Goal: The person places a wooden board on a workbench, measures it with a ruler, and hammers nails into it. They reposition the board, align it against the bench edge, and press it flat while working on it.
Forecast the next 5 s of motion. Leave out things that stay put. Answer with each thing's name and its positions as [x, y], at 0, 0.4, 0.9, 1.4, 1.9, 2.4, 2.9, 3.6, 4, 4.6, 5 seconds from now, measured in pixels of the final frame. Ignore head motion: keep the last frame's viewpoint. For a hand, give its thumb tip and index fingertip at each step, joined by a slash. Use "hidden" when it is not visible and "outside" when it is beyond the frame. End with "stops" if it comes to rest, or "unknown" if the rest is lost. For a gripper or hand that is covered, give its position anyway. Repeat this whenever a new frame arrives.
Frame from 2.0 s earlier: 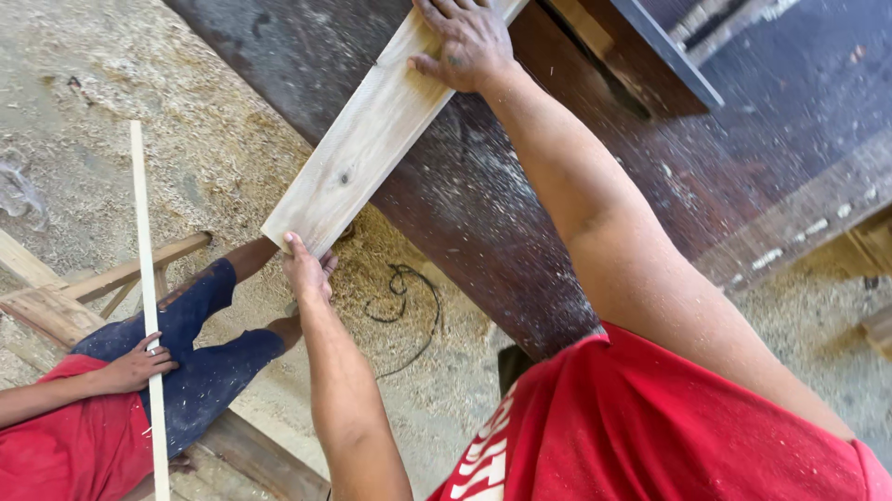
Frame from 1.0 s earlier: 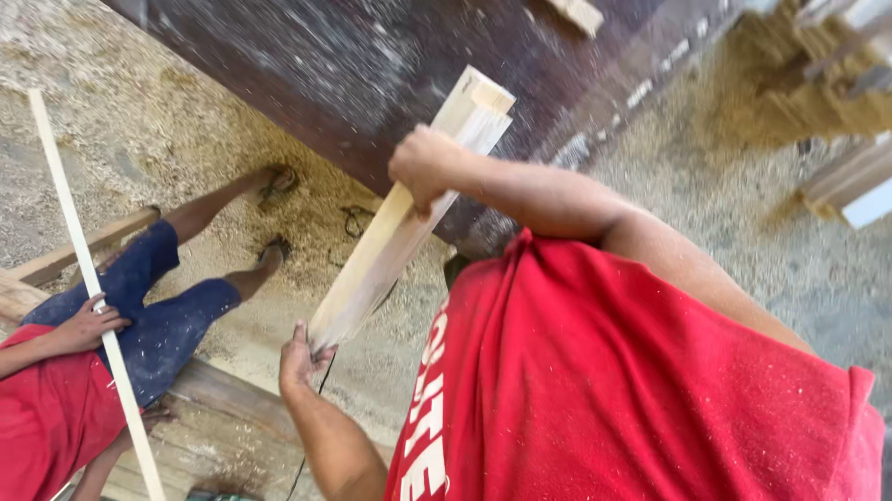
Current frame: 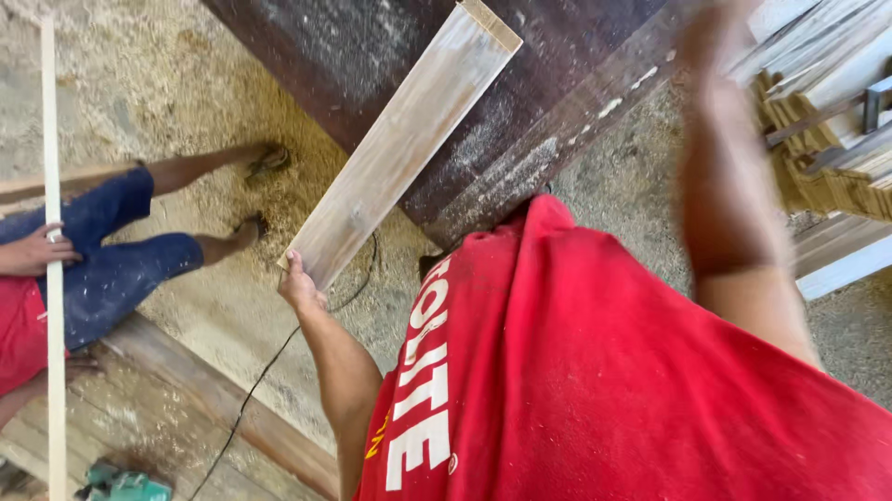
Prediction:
pale wooden board with tenon ends: [400, 146] [400, 118] [375, 75] [359, 63] [340, 48] [319, 28] outside [378, 81] [435, 161] [382, 81] [374, 66]
left hand: [291, 251]/[298, 259] [291, 228]/[285, 225] [264, 175]/[252, 187] [251, 165]/[242, 180] [234, 155]/[220, 174] [210, 136]/[202, 149] [199, 103]/[195, 111] [368, 207]/[380, 203] [299, 252]/[306, 251] [281, 183]/[270, 192] [267, 174]/[270, 182]

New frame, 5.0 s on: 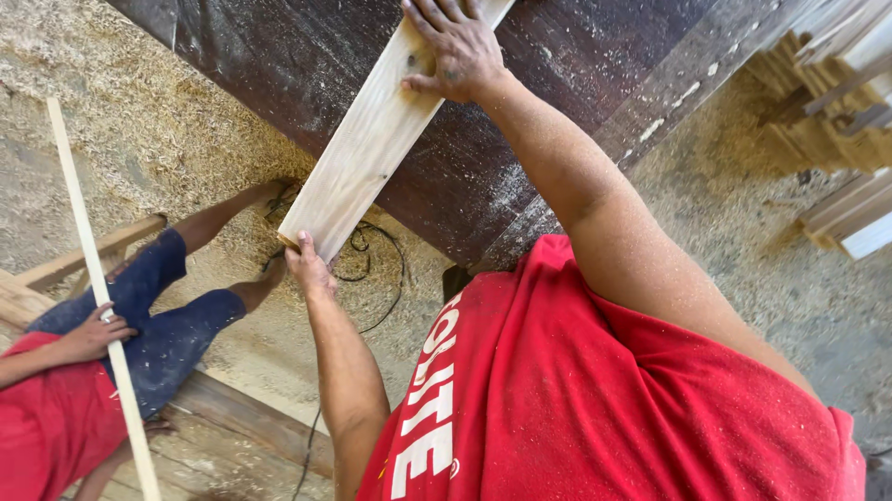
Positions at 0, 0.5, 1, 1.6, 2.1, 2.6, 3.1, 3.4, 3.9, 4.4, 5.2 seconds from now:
pale wooden board with tenon ends: [390, 111] [362, 96] [336, 79] [232, 37] [382, 205] [437, 188] [417, 143] [400, 115] [379, 113] [349, 91] [276, 82]
left hand: [300, 231]/[302, 235] [272, 219]/[280, 228] [245, 203]/[255, 211] [193, 177]/[207, 192] [304, 310]/[325, 323] [328, 299]/[352, 299] [320, 248]/[317, 250] [301, 224]/[296, 229] [287, 215]/[285, 220] [256, 202]/[260, 212] [231, 210]/[242, 212]
right hand: [405, 84]/outside [375, 71]/outside [343, 48]/outside [256, 30]/outside [413, 207]/[385, 170] [447, 187]/[430, 127] [427, 116]/[418, 48] [411, 85]/[406, 11] [397, 77]/[390, 1] [363, 60]/outside [249, 25]/outside

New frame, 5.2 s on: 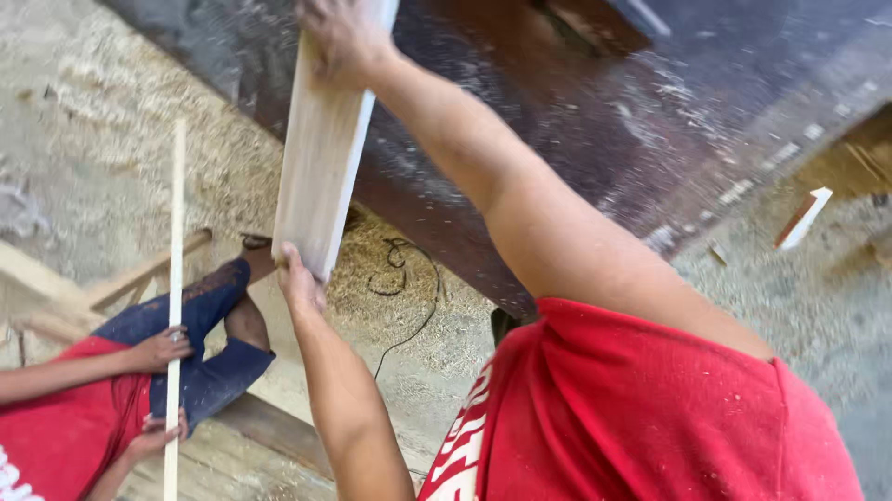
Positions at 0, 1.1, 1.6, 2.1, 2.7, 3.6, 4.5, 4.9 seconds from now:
pale wooden board with tenon ends: [329, 122] [574, 235] [573, 249] [561, 247] [557, 255] stops
metal try square ruler with black handle: hidden hidden hidden hidden outside outside [888, 130] [885, 130]
left hand: [284, 246]/[292, 244] [631, 187]/[587, 150] [626, 218]/[559, 186] [616, 229]/[554, 198] [653, 195]/[591, 158] [682, 209]/[623, 167] [680, 207]/[627, 166] [680, 205]/[629, 161]
right hand: [307, 73]/[292, 2] [835, 222]/[836, 213] unknown

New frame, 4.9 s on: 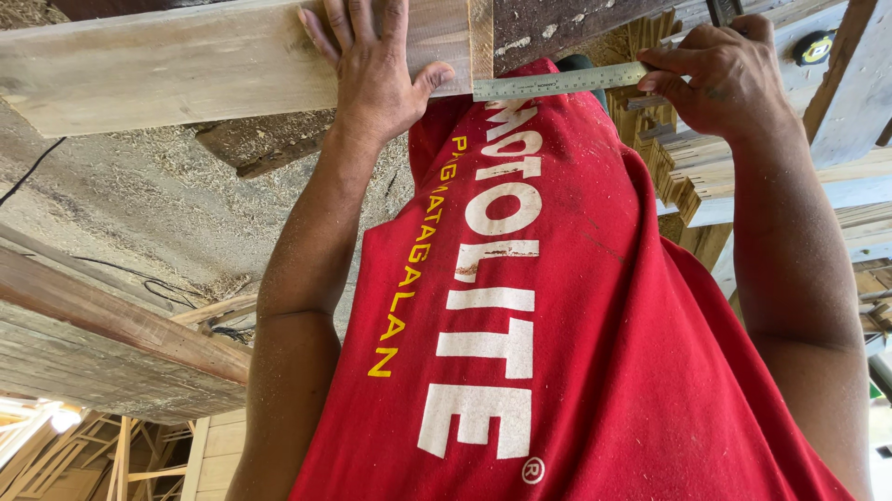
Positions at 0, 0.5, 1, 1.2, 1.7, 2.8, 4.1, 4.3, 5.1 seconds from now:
pale wooden board with tenon ends: [248, 64] [250, 65] [263, 79] [263, 78] [248, 74] [264, 45] [281, 128] [245, 145] [204, 326]
metal try square ruler with black handle: [592, 78] [596, 81] [590, 99] [591, 106] [591, 110] [697, 158] hidden hidden hidden
left hand: [440, 79]/outside [447, 88]/outside [450, 105]/[413, 9] [450, 107]/[413, 13] [446, 99]/[398, 10] [413, 191]/[382, 150] [391, 266]/[379, 256] [348, 231]/[317, 190] [299, 345]/[294, 334]
right hand: [657, 89]/[655, 66] [659, 89]/[659, 70] [638, 107]/[641, 84] [638, 114]/[638, 95] [641, 128]/[652, 110] [711, 139]/[685, 158] [393, 146]/[406, 37] [369, 189]/[410, 121] [196, 269]/[202, 262]

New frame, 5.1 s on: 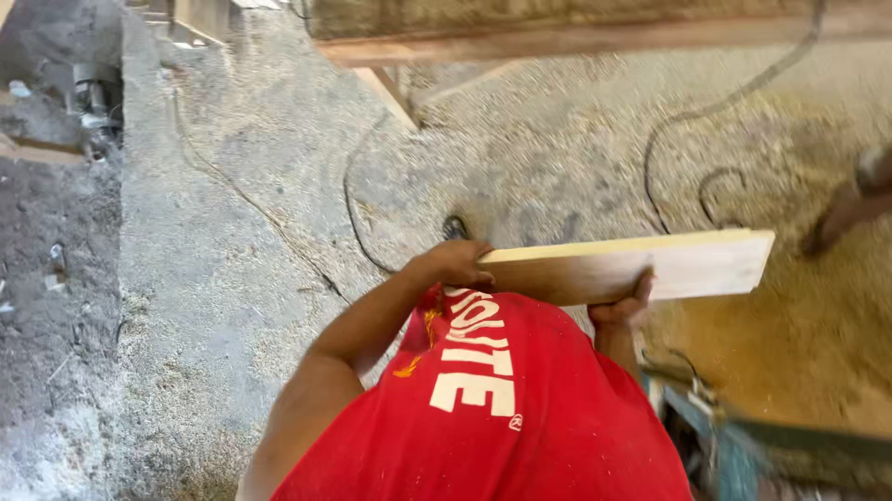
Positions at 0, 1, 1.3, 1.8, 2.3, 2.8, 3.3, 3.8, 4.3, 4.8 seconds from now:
pale wooden board with tenon ends: [624, 267] outside outside hidden hidden hidden hidden hidden hidden hidden
left hand: [492, 286]/[488, 262] [364, 81]/[344, 75] [385, 12]/outside [481, 14]/outside [424, 395]/[449, 406] outside outside outside outside outside
right hand: [644, 269]/[622, 246] [443, 50]/[444, 55] [554, 221]/[552, 232] [375, 340]/[384, 311] [348, 460]/[347, 446] outside outside outside outside outside

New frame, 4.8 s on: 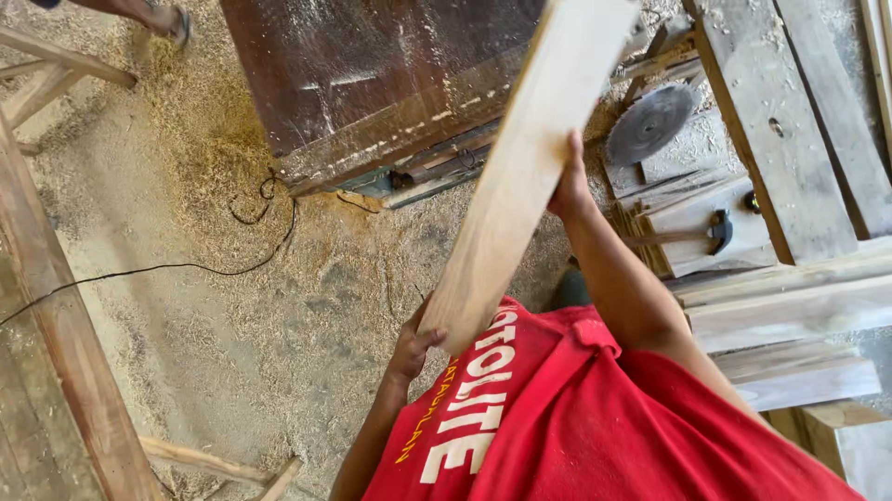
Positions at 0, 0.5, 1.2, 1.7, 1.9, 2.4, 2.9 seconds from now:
bundle of pale wooden boards: [537, 160] [474, 9] outside [532, 10] stops
pale wooden plank: hidden hidden hidden [710, 325] [703, 322] [688, 317] [601, 319]
left hand: [444, 331]/[437, 293] [483, 128]/[467, 129] [479, 24]/[501, 43] [451, 308]/[456, 285] [441, 324]/[435, 308] [518, 324]/[513, 331] [521, 338]/[518, 287]
right hand: [581, 134]/[541, 128] outside [646, 262]/[650, 267] [669, 325]/[695, 370] unknown

